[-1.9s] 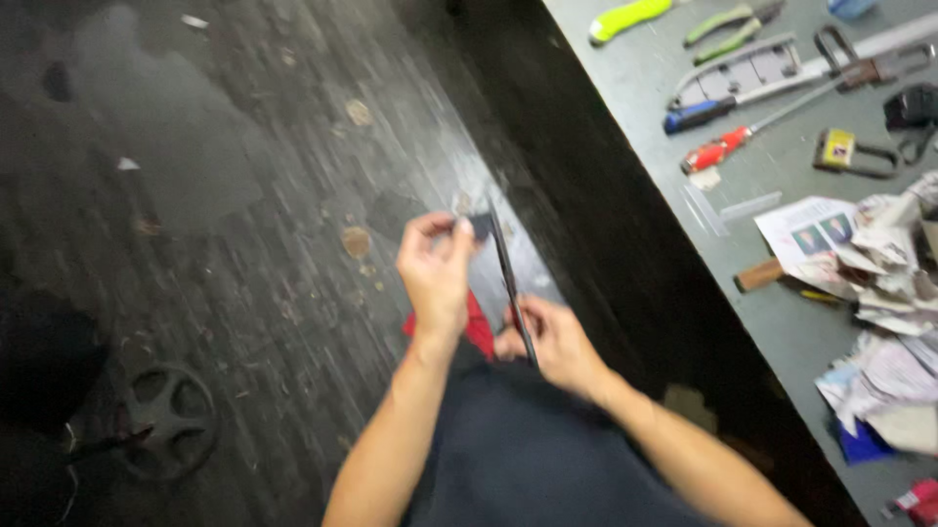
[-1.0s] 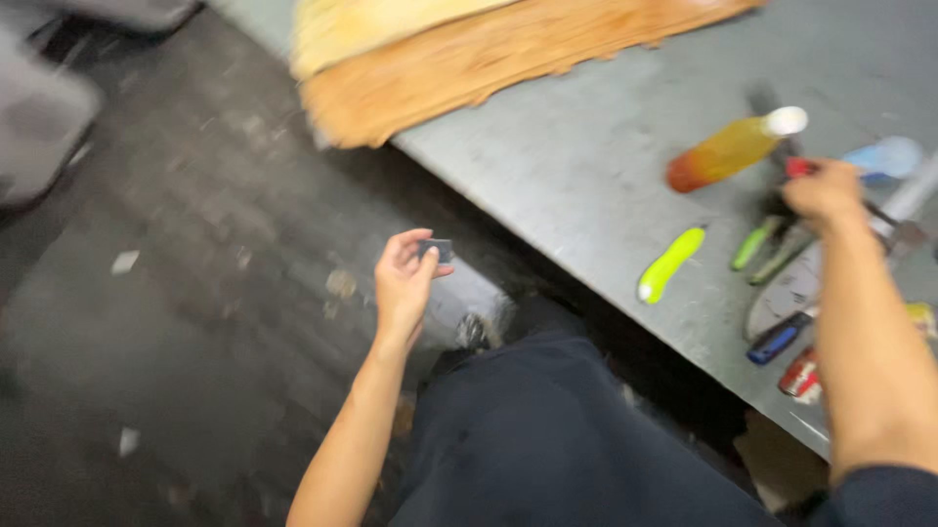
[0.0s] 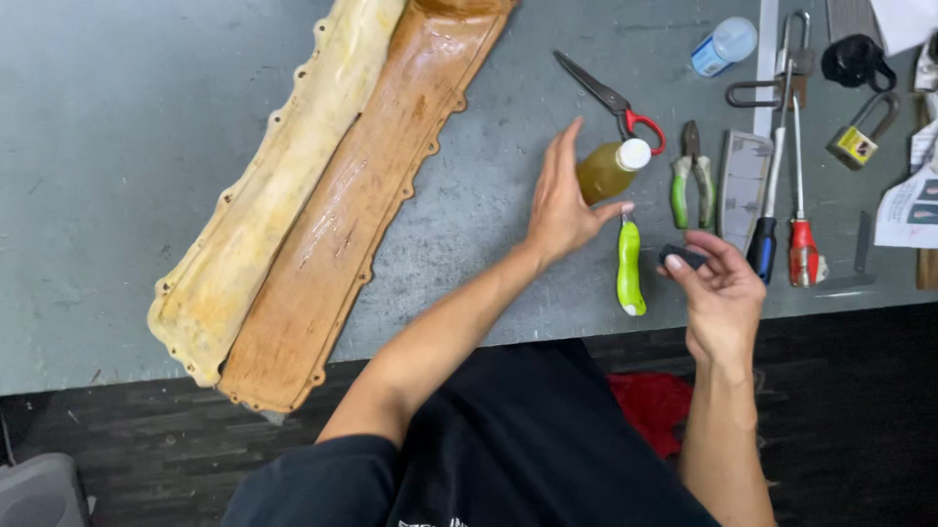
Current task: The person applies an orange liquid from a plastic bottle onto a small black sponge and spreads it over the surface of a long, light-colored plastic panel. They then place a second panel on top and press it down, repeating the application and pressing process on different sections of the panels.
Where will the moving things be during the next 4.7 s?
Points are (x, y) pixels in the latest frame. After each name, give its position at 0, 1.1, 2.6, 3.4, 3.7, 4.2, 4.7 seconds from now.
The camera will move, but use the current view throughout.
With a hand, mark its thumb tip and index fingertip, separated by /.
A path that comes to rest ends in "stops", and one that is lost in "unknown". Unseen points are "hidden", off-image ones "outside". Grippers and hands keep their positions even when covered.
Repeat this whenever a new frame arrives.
small black sponge: (680, 259) (333, 132) (284, 138) (288, 155) (310, 173) (560, 72) (519, 23)
plastic bottle of orange liquid: (608, 170) (145, 49) (79, 50) (112, 90) (175, 119) (99, 141) (141, 150)
left hand: (627, 210)/(576, 132) (186, 68)/(196, 24) (129, 71)/(151, 34) (151, 99)/(172, 64) (205, 131)/(222, 84) (153, 128)/(67, 114) (217, 201)/(148, 205)
right hand: (672, 269)/(687, 247) (335, 131)/(324, 117) (284, 139)/(274, 115) (287, 157)/(281, 137) (316, 176)/(306, 153) (559, 72)/(561, 46) (517, 28)/(516, 7)

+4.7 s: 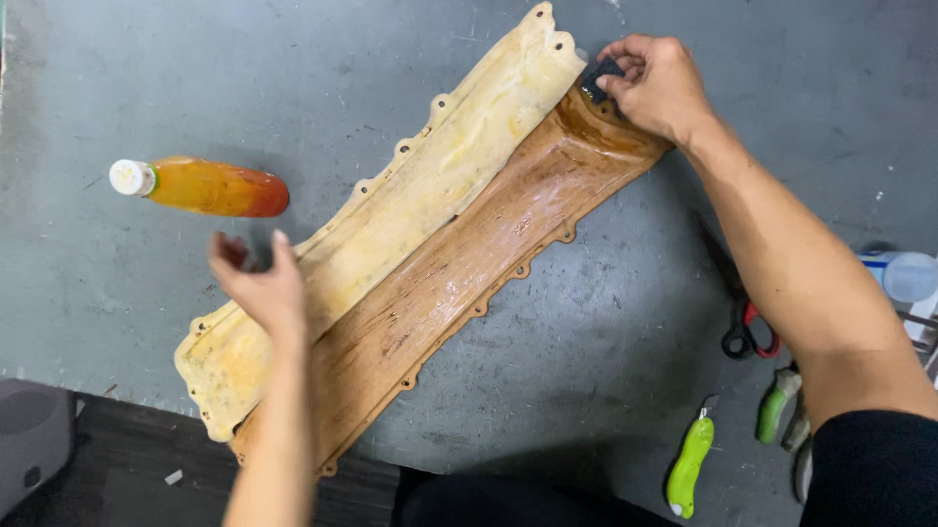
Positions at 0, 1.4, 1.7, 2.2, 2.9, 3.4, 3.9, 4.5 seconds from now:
small black sponge: (602, 78) (600, 80) (612, 103) (627, 122) (663, 126) (661, 128) (709, 203) (550, 200)
plastic bottle of orange liquid: (205, 186) (205, 186) (205, 186) (205, 186) (205, 186) (205, 186) (264, 177) (455, 112)
left hand: (277, 231)/(216, 230) (524, 282)/(533, 260) (526, 284)/(531, 260) (525, 283)/(532, 258) (525, 282)/(531, 256) (509, 266)/(524, 245) (312, 168)/(204, 169) (449, 142)/(505, 99)
right hand: (599, 83)/(602, 60) (601, 90)/(595, 74) (622, 108)/(600, 100) (644, 121)/(623, 122) (691, 129)/(655, 126) (695, 139)/(669, 134) (695, 206)/(692, 191) (552, 206)/(547, 190)

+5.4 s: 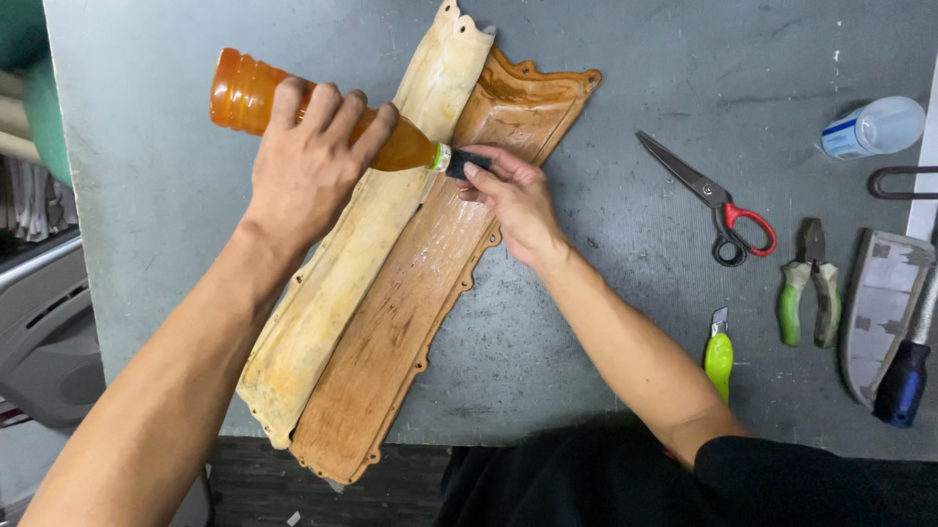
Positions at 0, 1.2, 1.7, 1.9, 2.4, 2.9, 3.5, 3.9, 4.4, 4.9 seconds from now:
small black sponge: (467, 165) (464, 183) (675, 70) (660, 65) (652, 49) (646, 54) (600, 86) (658, 45) (639, 51) (557, 150)
plastic bottle of orange liquid: (325, 117) (335, 155) (245, 191) (264, 195) (241, 202) stops
left hand: (351, 145)/(386, 100) (359, 166)/(384, 117) (291, 171)/(213, 180) (309, 180)/(239, 187) (339, 260)/(266, 255) (434, 327)/(411, 305) (433, 330)/(417, 310) (433, 333)/(422, 315) (436, 333)/(428, 315) (442, 333)/(432, 316)
right hand: (469, 171)/(463, 152) (470, 184)/(459, 166) (676, 70)/(679, 51) (659, 60)/(661, 45) (657, 46)/(649, 28) (653, 53)/(637, 37) (599, 92)/(592, 79) (666, 42)/(674, 31) (645, 54)/(637, 42) (587, 152)/(559, 151)

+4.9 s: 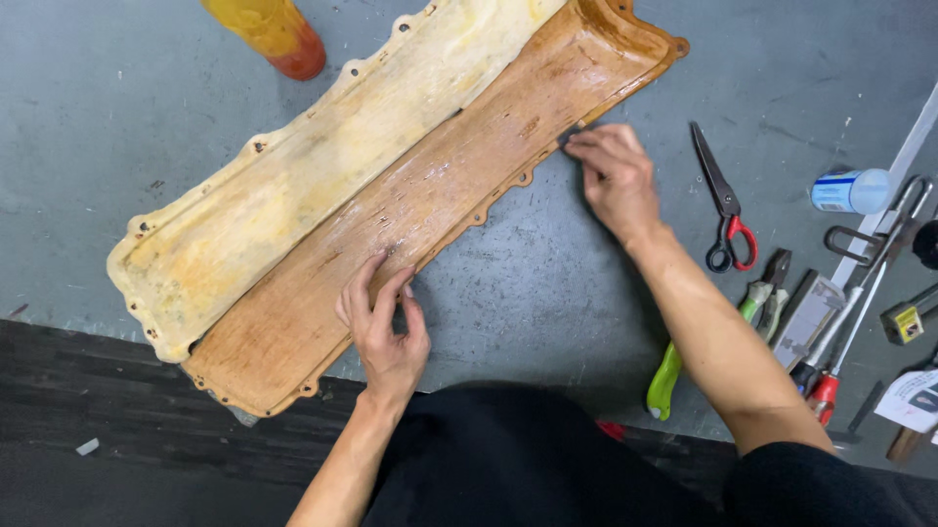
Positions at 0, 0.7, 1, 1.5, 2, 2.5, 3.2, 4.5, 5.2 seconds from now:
small black sponge: (572, 141) (647, 70) (634, 79) (595, 106) (569, 116) (475, 204) (380, 98) (361, 75) (362, 82)
plastic bottle of orange liquid: (267, 23) (267, 23) (267, 23) (267, 23) (267, 23) (267, 23) outside outside outside
left hand: (410, 291)/(411, 268) (404, 290)/(405, 267) (404, 290)/(407, 266) (402, 287)/(402, 264) (383, 280)/(378, 256) (275, 51)/outside outside outside outside
right hand: (596, 154)/(577, 142) (662, 96)/(641, 74) (632, 82)/(634, 67) (594, 101)/(594, 94) (557, 115)/(557, 107) (481, 207)/(479, 193) (385, 106)/(386, 83) (367, 86)/(359, 60) (364, 90)/(357, 65)

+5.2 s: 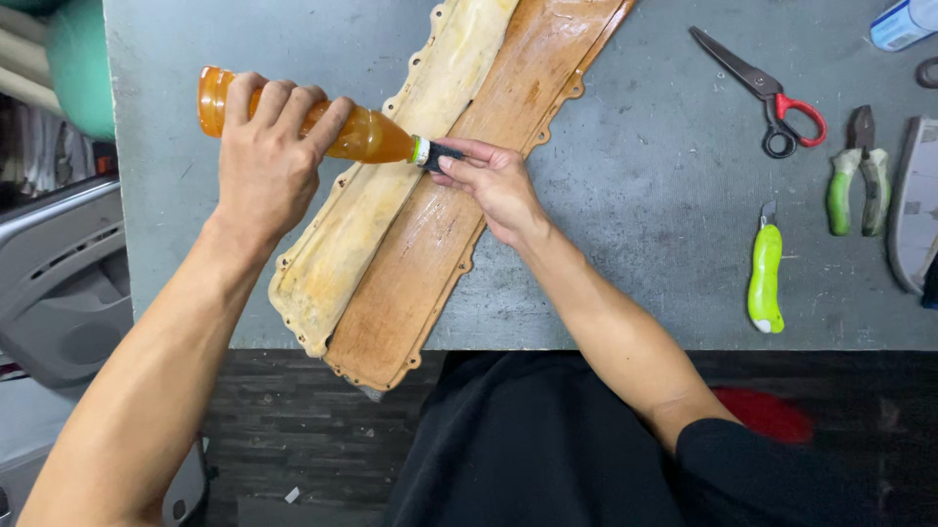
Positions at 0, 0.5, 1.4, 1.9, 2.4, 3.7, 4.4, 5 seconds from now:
small black sponge: (443, 157) (435, 190) (594, 67) (619, 52) (596, 78) (581, 120) (554, 183) (523, 228)
plastic bottle of orange liquid: (311, 122) (312, 157) (232, 170) (238, 184) stops
left hand: (308, 128)/(335, 105) (331, 156)/(345, 132) (308, 184)/(231, 180) (282, 306)/(228, 313) (300, 321)/(262, 323) (316, 332)/(291, 324) stops
right hand: (445, 163)/(436, 144) (449, 193)/(438, 173) (591, 67)/(591, 60) (620, 47)/(620, 39) (599, 72)/(600, 67) (575, 117)/(579, 113) (549, 176)/(551, 174) (512, 227)/(517, 226)

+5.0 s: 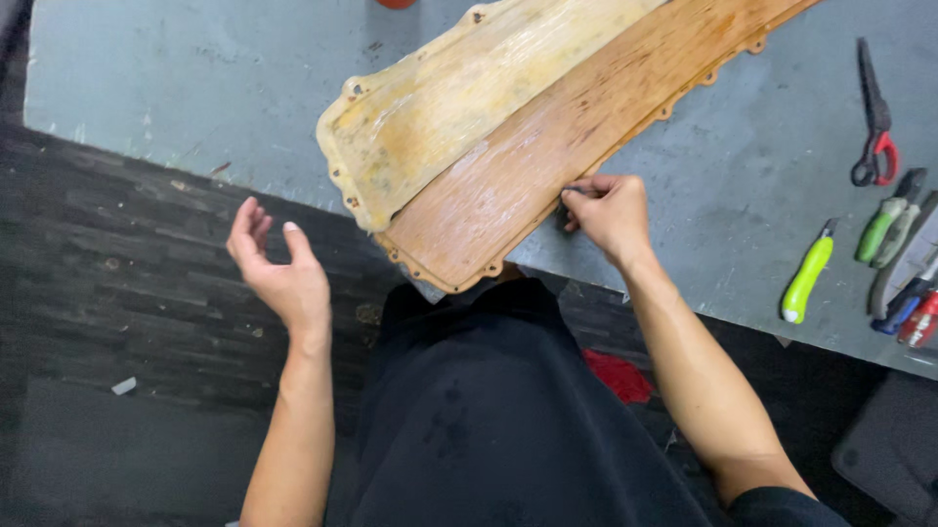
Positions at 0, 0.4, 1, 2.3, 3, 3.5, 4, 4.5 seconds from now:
small black sponge: (572, 198) (528, 212) (487, 245) (467, 216) (489, 200) (552, 220) (582, 244) (532, 78)
plastic bottle of orange liquid: (394, 3) (394, 3) (394, 3) (394, 3) (394, 3) (394, 3) outside outside
left hand: (289, 227)/(250, 201) (359, 268)/(323, 247) (404, 231)/(355, 231) (381, 251)/(376, 236) (382, 249)/(372, 232) (284, 185)/(187, 159) outside outside
right hand: (564, 192)/(563, 193) (522, 206)/(522, 201) (478, 247)/(481, 234) (488, 230)/(466, 216) (516, 212)/(493, 197) (544, 224)/(539, 207) (585, 252)/(584, 237) (543, 96)/(539, 75)

